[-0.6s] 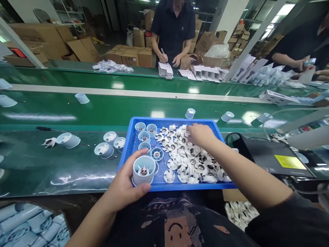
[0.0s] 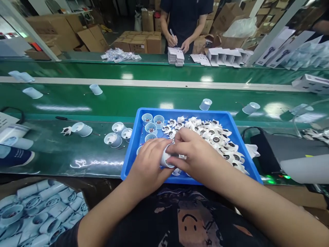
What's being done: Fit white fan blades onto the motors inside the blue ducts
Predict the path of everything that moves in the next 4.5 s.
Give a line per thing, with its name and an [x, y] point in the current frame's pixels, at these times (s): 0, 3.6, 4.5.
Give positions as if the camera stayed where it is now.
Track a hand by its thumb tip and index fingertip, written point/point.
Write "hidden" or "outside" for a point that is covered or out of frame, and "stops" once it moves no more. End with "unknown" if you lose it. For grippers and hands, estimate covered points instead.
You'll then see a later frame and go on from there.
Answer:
light blue duct with motor: [167, 156] [192, 100] [192, 100]
light blue duct with motor: hidden [161, 141] [164, 153]
left hand: [176, 160]/[173, 144] [169, 146]/[164, 132] [170, 161]/[169, 138]

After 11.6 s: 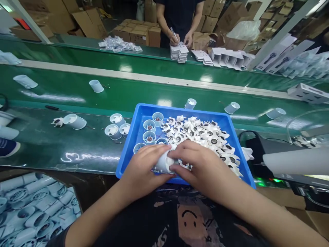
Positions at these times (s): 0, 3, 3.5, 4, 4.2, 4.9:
light blue duct with motor: [164, 162] [170, 99] stops
light blue duct with motor: hidden [233, 175] [195, 161] [153, 148] [146, 148] [150, 149]
white cone-shaped nozzle tool: [298, 163] outside outside outside stops
left hand: [173, 170]/[173, 149] [243, 190]/[235, 162] [191, 178]/[194, 150] [159, 154]/[155, 141] [157, 154]/[152, 141] [160, 158]/[160, 139]

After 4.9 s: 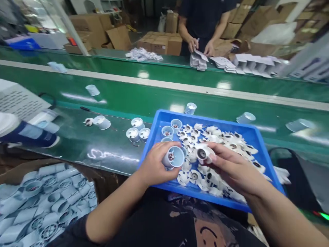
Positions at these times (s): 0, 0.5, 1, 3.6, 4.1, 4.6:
light blue duct with motor: [174, 157] [186, 168] [189, 168] [188, 109] stops
light blue duct with motor: hidden hidden hidden [266, 211] [213, 170] [165, 145]
white fan blade: [204, 154] [198, 161] [191, 169] hidden hidden hidden
left hand: [179, 167]/[181, 148] [193, 170]/[194, 158] [198, 178]/[193, 154] [289, 235]/[285, 211] [224, 189]/[223, 155] [178, 149]/[170, 136]
right hand: [205, 154]/[197, 149] [188, 168]/[185, 166] [198, 195]/[193, 167] unknown

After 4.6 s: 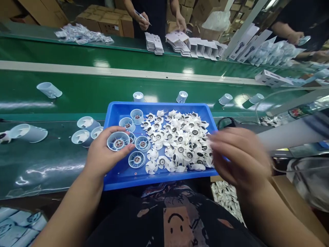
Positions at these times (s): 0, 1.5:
left hand: [135, 142]/[125, 131] [131, 149]/[123, 134]
right hand: [195, 144]/[191, 136] [175, 161]/[173, 165]

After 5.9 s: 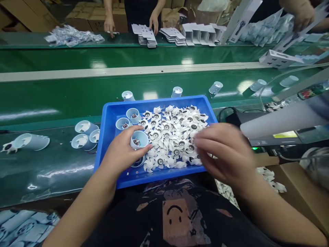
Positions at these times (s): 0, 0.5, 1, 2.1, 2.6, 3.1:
light blue duct with motor: [139, 141] [132, 147] [137, 162] [118, 154] [45, 103] [62, 102]
white fan blade: hidden hidden [151, 157] [133, 151] hidden hidden
left hand: [149, 144]/[143, 130] [149, 148]/[143, 131] [152, 169]/[148, 146] [142, 162]/[132, 133] [78, 98]/[73, 96] unknown

